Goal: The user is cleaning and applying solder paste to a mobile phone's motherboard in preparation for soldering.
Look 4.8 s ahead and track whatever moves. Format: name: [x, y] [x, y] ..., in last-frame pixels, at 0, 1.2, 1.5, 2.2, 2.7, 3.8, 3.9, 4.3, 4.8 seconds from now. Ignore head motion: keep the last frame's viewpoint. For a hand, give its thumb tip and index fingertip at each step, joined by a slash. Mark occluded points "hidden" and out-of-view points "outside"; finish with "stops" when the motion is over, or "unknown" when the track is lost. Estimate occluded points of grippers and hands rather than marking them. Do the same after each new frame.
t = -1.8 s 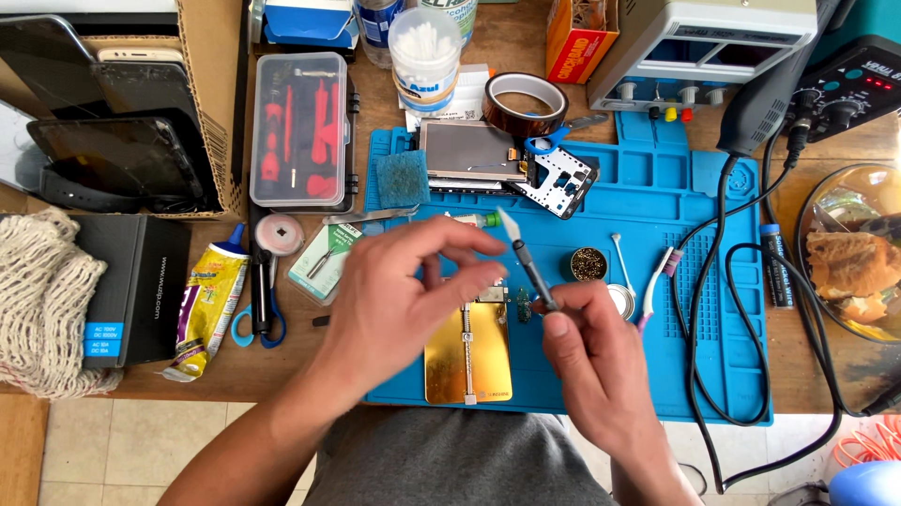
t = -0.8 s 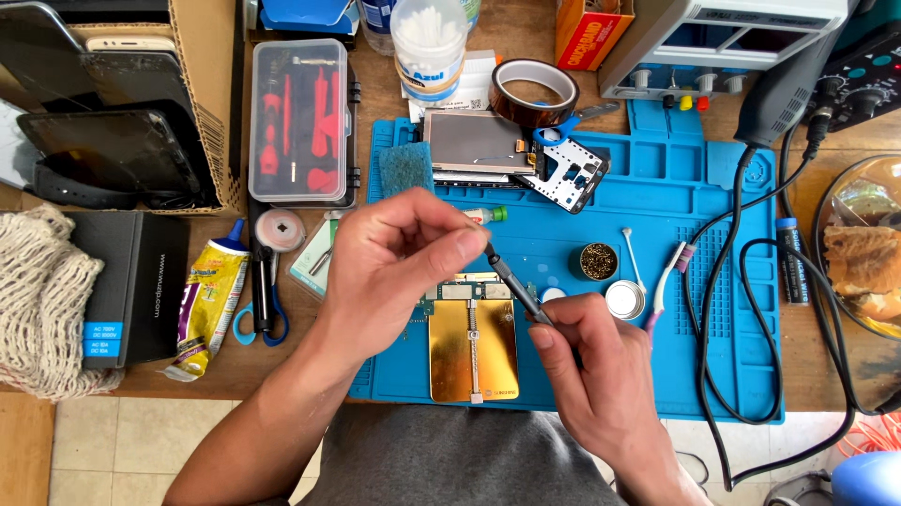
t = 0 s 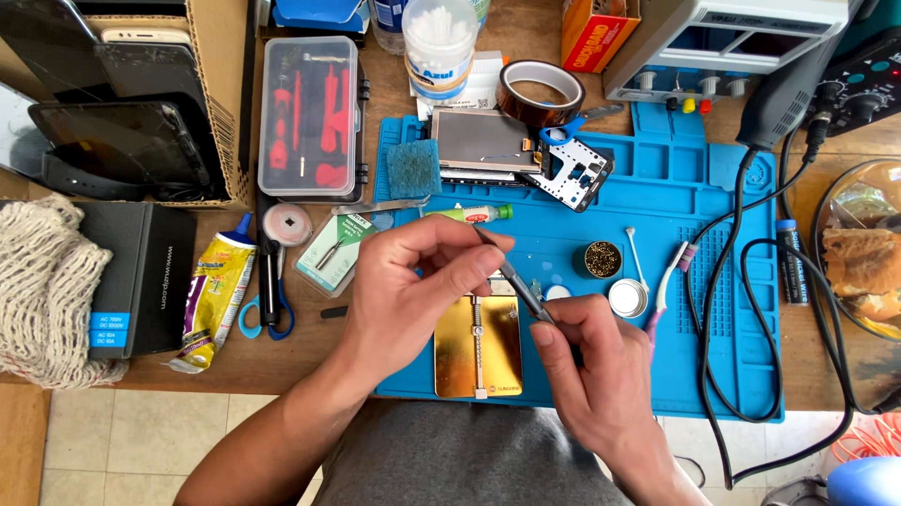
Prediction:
grey-handled precision craft knife: [527, 295] [763, 260] [792, 279] [713, 265] [704, 281] [723, 292] [719, 287] [704, 299] [713, 302]
left hand: [496, 255]/[501, 250] [452, 232]/[451, 216] [448, 243]/[457, 276] [488, 291]/[475, 289] [459, 260]/[468, 254] [516, 363]/[538, 371] [526, 393]/[526, 386] [494, 413]/[504, 391] [421, 280]/[406, 246]
right hand: [541, 327]/[554, 328] [699, 293]/[756, 283] [796, 331]/[795, 295] [741, 309]/[733, 298] [714, 300]/[724, 302] [725, 303]/[732, 301] [718, 300]/[711, 295] [707, 301]/[710, 295] [719, 303]/[724, 282]

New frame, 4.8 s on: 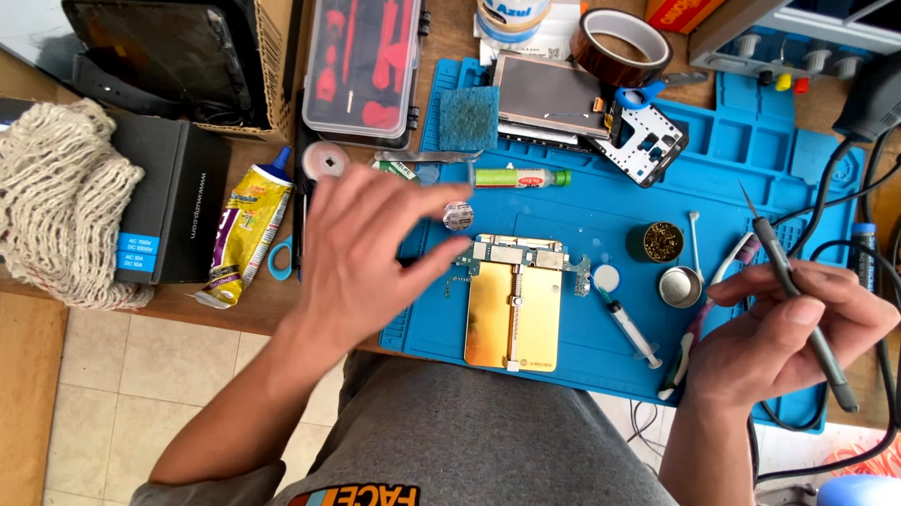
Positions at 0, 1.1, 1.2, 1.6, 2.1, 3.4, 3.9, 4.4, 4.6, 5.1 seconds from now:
grey-handled precision craft knife: [798, 302] [750, 287] [745, 287] [699, 270] [696, 276] [731, 297] [725, 342] [690, 353] [684, 348] [681, 342]
small blue solder paste jar with foil seal: [458, 216] [458, 216] [458, 216] [458, 216] [463, 213] [512, 280] [515, 303] [524, 316] stops
left hand: [472, 240]/[463, 201] [449, 195]/[463, 170] [444, 194]/[461, 170] [459, 229]/[465, 174] [462, 225]/[469, 178] [511, 291]/[542, 294] [529, 311]/[532, 280] [542, 323]/[536, 291] stops
right hand: [811, 304]/[811, 282] [771, 304]/[779, 285] [775, 307]/[774, 285] [713, 278]/[722, 264] [728, 269]/[729, 264] [818, 308]/[782, 292] [784, 359]/[759, 337] [673, 369]/[666, 348] [654, 372]/[658, 333] [642, 352]/[628, 336]

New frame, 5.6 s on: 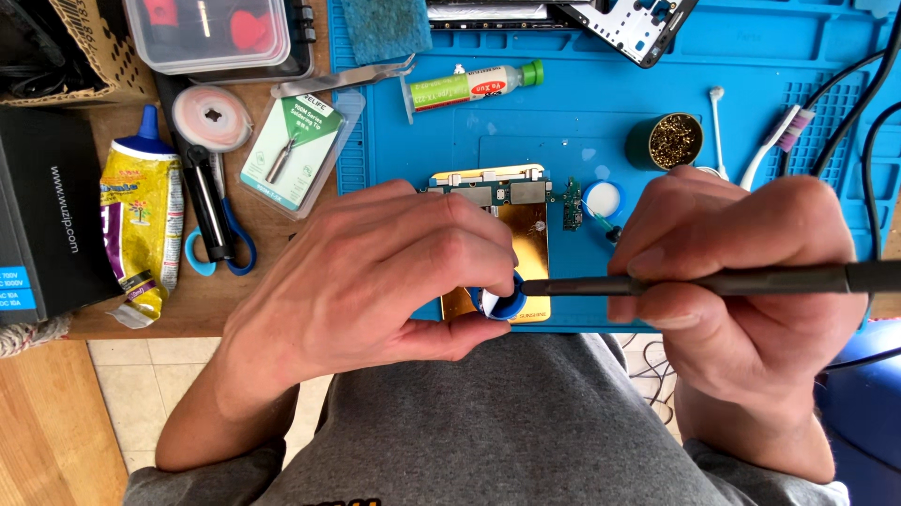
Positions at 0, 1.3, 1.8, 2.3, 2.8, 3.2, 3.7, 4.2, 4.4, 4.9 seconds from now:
grey-handled precision craft knife: [697, 284] [799, 207] [774, 234] [752, 231] [746, 238] [742, 233] [729, 238] stops
small blue solder paste jar with foil seal: [498, 295] [424, 163] [402, 145] stops
left hand: [516, 305]/[501, 281] [428, 180]/[427, 123] [409, 158]/[413, 98] [393, 170]/[411, 102] [522, 264]/[535, 258] [538, 237]/[534, 236] [528, 211]/[535, 230] stops
right hand: [652, 300]/[661, 264] [871, 194]/[846, 188] [817, 242]/[809, 228] [770, 228]/[782, 221] [770, 242]/[778, 238] [763, 235]/[778, 232] [739, 238]/[765, 235] [735, 239]/[761, 236] stops

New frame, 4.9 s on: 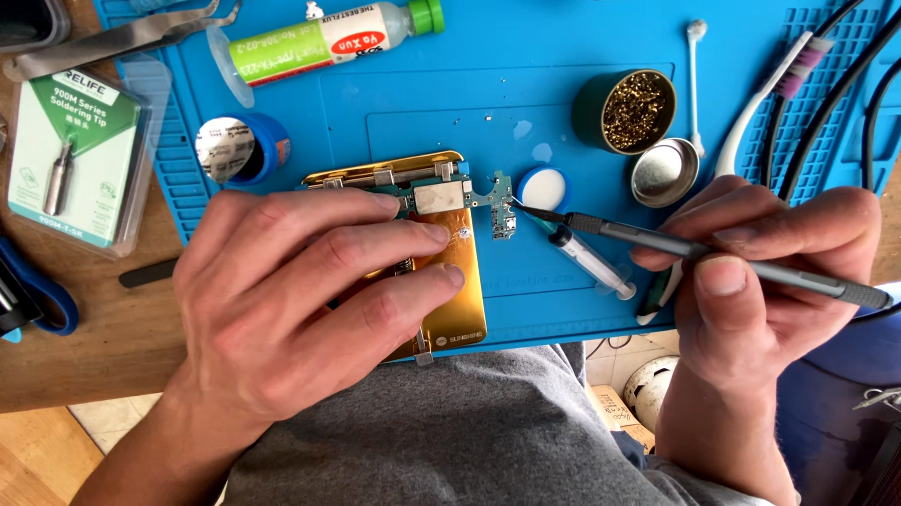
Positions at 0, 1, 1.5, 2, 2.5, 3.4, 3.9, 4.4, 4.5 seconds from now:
grey-handled precision craft knife: [707, 254] [701, 257] [693, 262] [706, 240] [767, 261] [668, 412] [659, 397] [650, 227] [642, 222]
left hand: [437, 248]/[449, 271] [430, 244]/[449, 275] [427, 241]/[448, 275] [428, 240]/[451, 273] [467, 299]/[461, 298] [624, 454]/[617, 386] [610, 430]/[618, 379] [453, 302]/[447, 298] [457, 289]/[457, 285]
right hand: [717, 258]/[746, 244] [707, 263]/[741, 247] [698, 274]/[729, 254] [757, 248]/[751, 224] [862, 258]/[831, 258] [767, 464]/[711, 375] [662, 398]/[661, 321] [634, 237]/[657, 212] [627, 230]/[648, 204]

